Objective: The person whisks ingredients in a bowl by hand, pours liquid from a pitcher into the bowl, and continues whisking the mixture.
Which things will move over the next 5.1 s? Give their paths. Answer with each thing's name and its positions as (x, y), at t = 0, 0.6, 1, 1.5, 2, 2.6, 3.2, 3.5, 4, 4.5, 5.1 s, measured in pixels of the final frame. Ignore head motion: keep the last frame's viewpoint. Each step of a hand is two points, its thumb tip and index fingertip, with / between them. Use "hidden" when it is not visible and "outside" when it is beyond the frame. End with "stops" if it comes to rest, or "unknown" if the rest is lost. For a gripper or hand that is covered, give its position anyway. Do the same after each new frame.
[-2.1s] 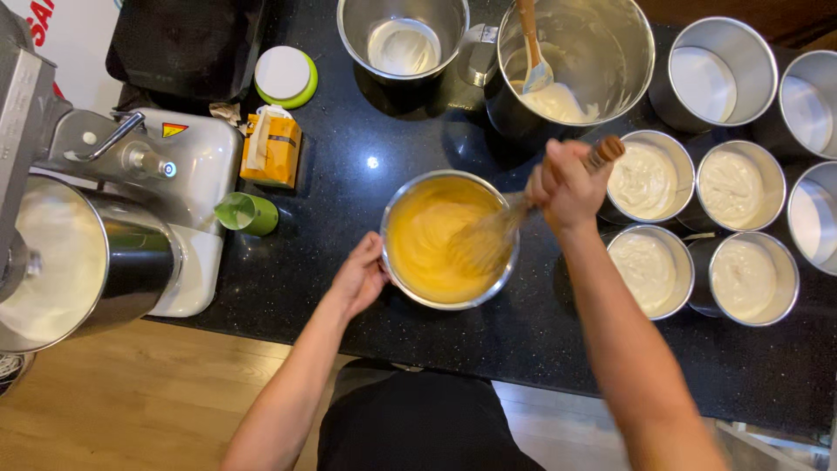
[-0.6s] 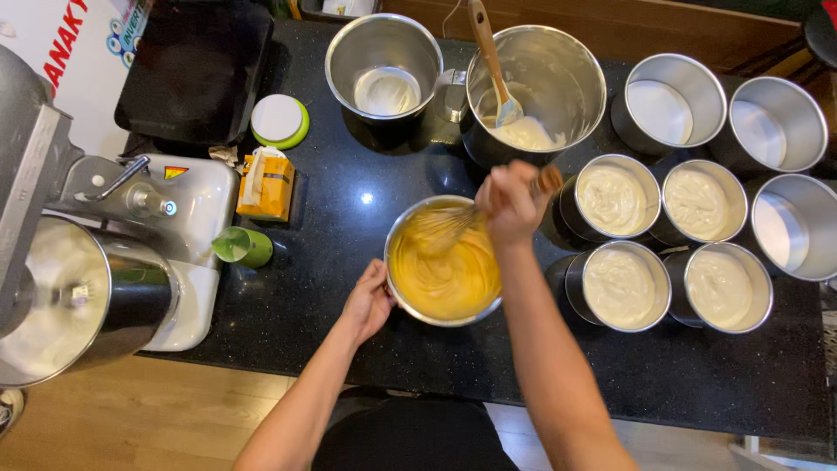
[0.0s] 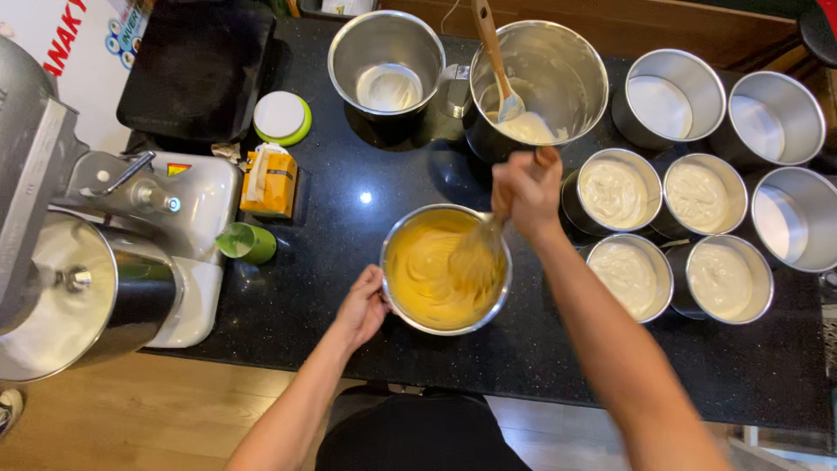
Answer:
wire whisk with wooden handle: (494, 226) (481, 234) (496, 244) (493, 202) (481, 242) (470, 222) (500, 221) (494, 244) (530, 218) (496, 243) (483, 219)
steel bowl of yellow batter: (446, 268) (433, 236) (432, 246) (456, 260) (430, 246) (440, 244) (456, 263) (453, 253) (449, 248) (441, 247) (445, 242)
left hand: (377, 267)/(380, 276) (372, 256)/(377, 262) (375, 262)/(377, 267) (385, 264)/(387, 271) (369, 258)/(372, 265) (377, 263)/(380, 269) (366, 249)/(386, 267) (395, 216)/(402, 228) (382, 252)/(389, 261) stops
right hand: (497, 178)/(520, 198) (532, 189)/(539, 216) (525, 193)/(540, 214) (517, 165)/(533, 189) (499, 192)/(523, 210) (513, 178)/(528, 199) (544, 164)/(537, 192) (562, 186)/(551, 228) (582, 171)/(570, 210) (536, 180)/(539, 213) (540, 162)/(541, 200)

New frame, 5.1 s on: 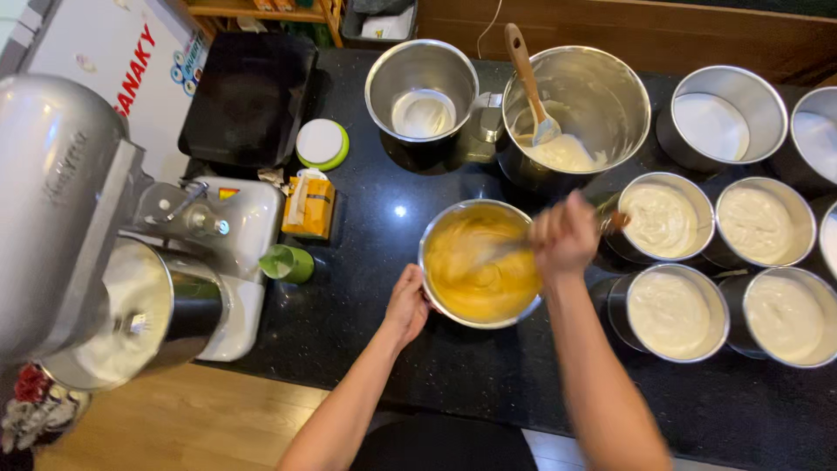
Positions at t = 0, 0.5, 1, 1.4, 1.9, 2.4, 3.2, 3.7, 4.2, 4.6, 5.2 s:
wire whisk with wooden handle: (521, 243) (555, 249) (539, 242) (536, 267) (552, 243) (522, 246) (522, 264) (538, 254) (546, 250) (620, 250) (540, 262)
steel bowl of yellow batter: (481, 263) (482, 276) (498, 260) (487, 264) (488, 283) (489, 276) (473, 266) (477, 278) (491, 268) (488, 256) (492, 272)
left hand: (416, 272)/(422, 280) (416, 269)/(422, 278) (433, 267)/(438, 276) (427, 269)/(432, 277) (417, 274)/(423, 283) (420, 282)/(427, 291) (414, 274)/(420, 280) (411, 278)/(417, 286) (428, 277)/(435, 286) (423, 249)/(431, 257) (428, 272)/(434, 282)
right hand: (581, 188)/(581, 226) (594, 192)/(595, 229) (598, 200)/(594, 234) (588, 213)/(591, 245) (567, 189)/(582, 219) (572, 204)/(583, 233) (553, 207)/(571, 232) (545, 205)/(568, 223) (563, 214)/(591, 239) (750, 234)/(735, 269) (547, 221)/(576, 248)

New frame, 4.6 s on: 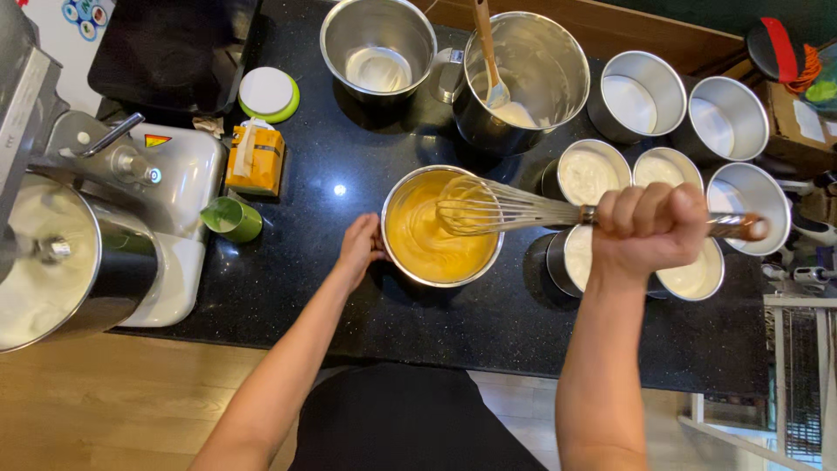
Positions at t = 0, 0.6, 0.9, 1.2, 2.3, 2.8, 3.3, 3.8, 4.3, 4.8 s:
wire whisk with wooden handle: (569, 213) (500, 221) (561, 222) (516, 237) (488, 254) (481, 236) (501, 218) (484, 234) (506, 218) (467, 223)
steel bowl of yellow batter: (442, 226) (445, 241) (438, 233) (444, 236) (441, 234) (428, 222) (432, 247) (432, 230) (426, 222) (416, 211)
left hand: (377, 217)/(386, 226) (382, 240)/(388, 251) (369, 230)/(381, 240) (377, 228)/(382, 237) (379, 235)/(383, 243) (372, 237)/(376, 244) (368, 247)/(373, 256) (369, 244)/(374, 254) (363, 238)/(370, 245) (361, 236)/(366, 243)
right hand: (675, 197)/(660, 229) (510, 182)/(533, 209) (665, 211)/(665, 239) (572, 216)/(570, 243) (540, 230)/(539, 258) (526, 190)/(530, 214) (525, 175)/(540, 199) (531, 205)/(527, 225) (531, 209)/(532, 234) (498, 208)/(503, 228)

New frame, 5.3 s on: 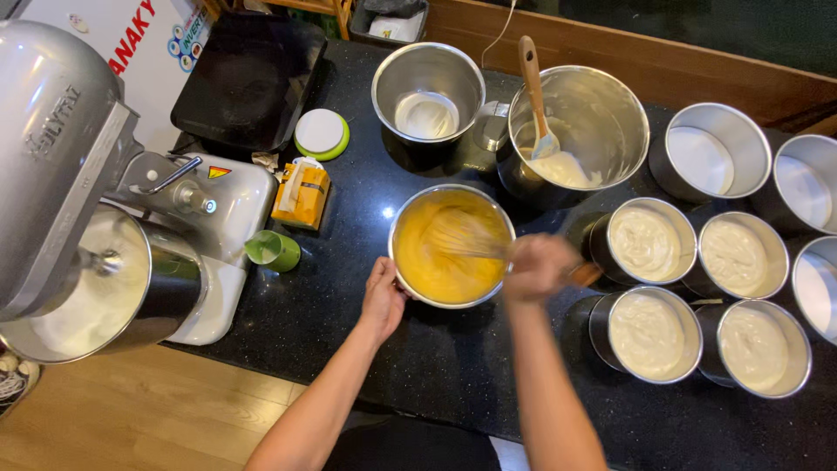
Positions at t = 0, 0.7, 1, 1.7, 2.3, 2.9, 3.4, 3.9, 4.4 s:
wire whisk with wooden handle: (505, 253) (482, 255) (518, 233) (456, 294) (531, 244) (490, 274) (510, 289) (626, 296) (632, 300)
steel bowl of yellow batter: (451, 245) (439, 236) (454, 272) (457, 274) (473, 282) (452, 262) (449, 272) (467, 268) (464, 266)
left hand: (385, 259)/(391, 268) (379, 265)/(387, 272) (388, 275)/(393, 283) (394, 275)/(398, 285) (404, 277)/(408, 285) (396, 271)/(398, 277) (388, 275)/(393, 282) (393, 283)/(412, 300) (396, 253)/(405, 264)
right hand: (546, 243)/(547, 266) (523, 239)/(522, 256) (543, 199)/(550, 218) (447, 285)/(464, 285) (555, 201)/(568, 223) (530, 235)/(547, 257) (537, 252)/(554, 275) (776, 309)/(763, 339) (792, 330)/(751, 359)

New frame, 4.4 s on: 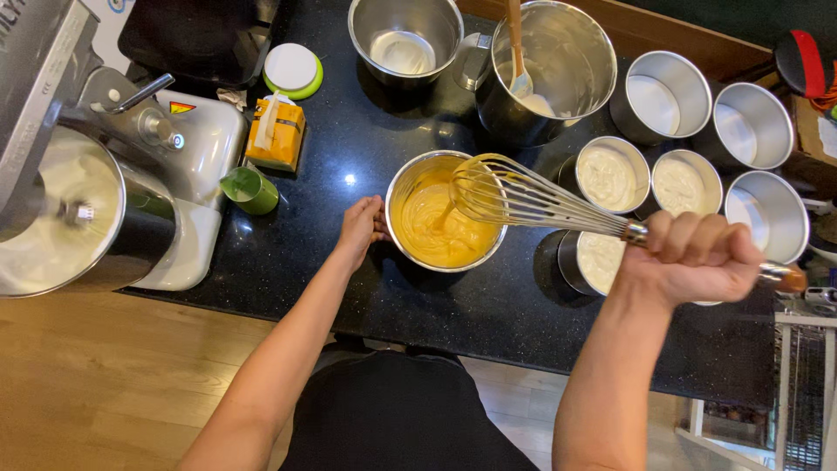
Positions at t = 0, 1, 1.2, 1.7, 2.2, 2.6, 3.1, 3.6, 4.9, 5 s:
wire whisk with wooden handle: (608, 224) (557, 196) (598, 208) (594, 217) (494, 221) (522, 188) (556, 209) (505, 203) (529, 191) (559, 198)
left hand: (378, 198)/(386, 209) (382, 219)/(389, 227) (378, 215)/(386, 226) (379, 209)/(385, 218) (371, 212)/(372, 218) (383, 214)/(388, 221) (385, 210)/(389, 219) (391, 227)/(396, 236) (395, 234)/(403, 242) (388, 221)/(399, 231)
right hand: (744, 235)/(708, 265) (648, 173)/(652, 206) (738, 197)/(715, 234) (721, 212)/(693, 244) (521, 185)/(532, 207) (581, 154)/(596, 184) (627, 194)/(616, 220) (521, 160)/(538, 186) (576, 169)/(594, 199) (636, 180)/(643, 211)

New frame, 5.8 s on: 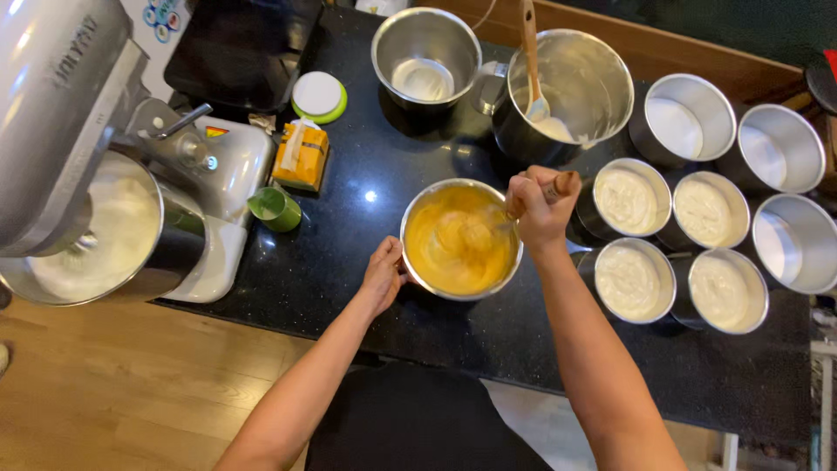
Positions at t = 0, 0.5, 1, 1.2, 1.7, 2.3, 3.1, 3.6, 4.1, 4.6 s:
wire whisk with wooden handle: (510, 220) (591, 232) (505, 233) (516, 211) (565, 226) (515, 206) (517, 253) (584, 209) (621, 240) (522, 236)
steel bowl of yellow batter: (460, 238) (460, 237) (450, 251) (469, 238) (453, 234) (462, 232) (449, 256) (460, 235) (462, 235) (467, 237)
left hand: (399, 242)/(403, 250) (399, 220)/(406, 226) (392, 246)/(397, 250) (411, 247)/(418, 250) (398, 231)/(401, 234) (406, 240)/(409, 249) (393, 230)/(394, 237) (394, 227)/(401, 237) (401, 222)/(406, 227) (403, 225)/(407, 233)
right hand: (521, 178)/(540, 206) (680, 227)/(660, 255) (521, 188)/(537, 212) (529, 168)/(541, 191) (606, 203)/(595, 219) (540, 167)/(558, 194) (544, 214)/(557, 239) (675, 194)/(676, 227) (753, 233)/(722, 272) (591, 224)/(573, 240)

